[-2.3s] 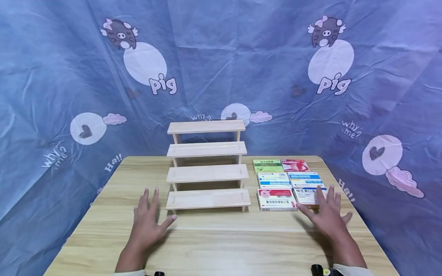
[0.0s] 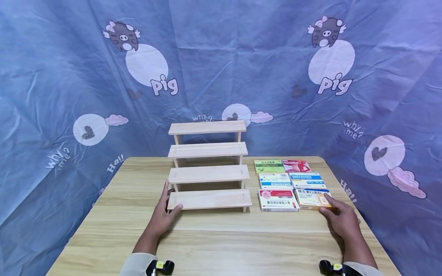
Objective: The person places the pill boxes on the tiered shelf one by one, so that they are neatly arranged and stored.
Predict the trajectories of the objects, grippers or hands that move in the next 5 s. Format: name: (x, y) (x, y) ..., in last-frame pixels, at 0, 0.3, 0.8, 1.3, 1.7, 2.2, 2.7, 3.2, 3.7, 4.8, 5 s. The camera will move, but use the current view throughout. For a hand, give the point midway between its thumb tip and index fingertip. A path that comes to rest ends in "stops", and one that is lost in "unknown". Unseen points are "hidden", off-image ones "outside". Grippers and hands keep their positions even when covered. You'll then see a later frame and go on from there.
orange and white vitamin D box: (314, 198) (314, 198) (316, 195) (323, 188) (321, 179) (310, 155) (290, 121) (263, 106) (233, 103) (197, 121) (194, 122)
right hand: (332, 202) (333, 202) (337, 199) (344, 194) (339, 188) (327, 165) (306, 129) (280, 112) (248, 108) (207, 120) (204, 121)

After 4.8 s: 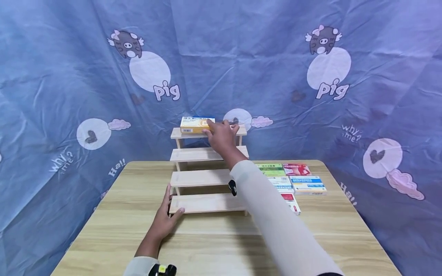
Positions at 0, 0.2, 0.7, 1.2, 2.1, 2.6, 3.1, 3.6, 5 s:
right hand: (207, 124) (204, 125) (201, 127) (202, 128) (221, 128) (234, 131) (246, 139) (261, 154) (314, 174)

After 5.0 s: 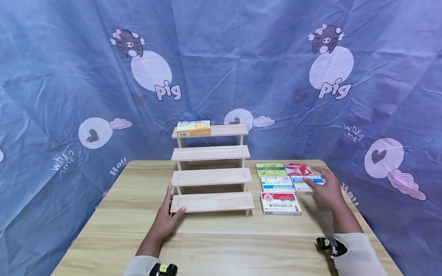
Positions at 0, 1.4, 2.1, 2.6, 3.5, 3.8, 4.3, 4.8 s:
right hand: (316, 174) (320, 183) (321, 186) stops

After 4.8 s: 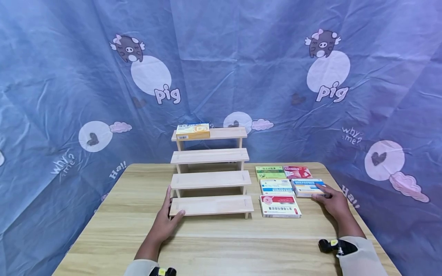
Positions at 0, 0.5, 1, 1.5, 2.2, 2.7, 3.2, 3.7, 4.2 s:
white and blue pill box with yellow stripe: (309, 187) (312, 185) (316, 179) (318, 172) (311, 162) (291, 144) (274, 131) (265, 123) (253, 119)
right hand: (323, 190) (326, 188) (331, 184) (333, 177) (324, 168) (304, 149) (286, 136) (275, 128) (263, 123)

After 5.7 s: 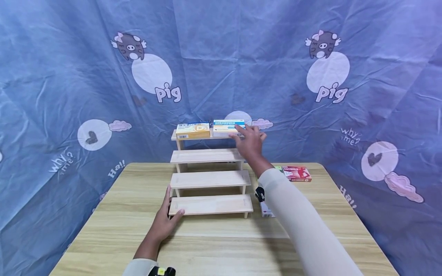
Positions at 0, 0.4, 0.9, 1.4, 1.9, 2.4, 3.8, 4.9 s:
right hand: (237, 128) (236, 129) (235, 130) (237, 129) (245, 130) (251, 134) (273, 147) (295, 156)

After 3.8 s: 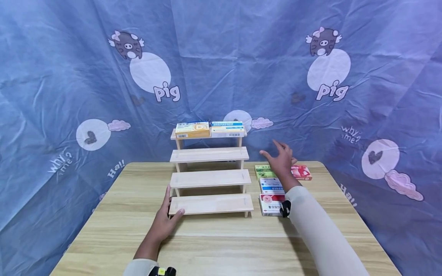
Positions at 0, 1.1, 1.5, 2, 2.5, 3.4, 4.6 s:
right hand: (273, 146) (295, 154) (302, 157) (309, 165) (309, 171) (306, 175) (307, 174)

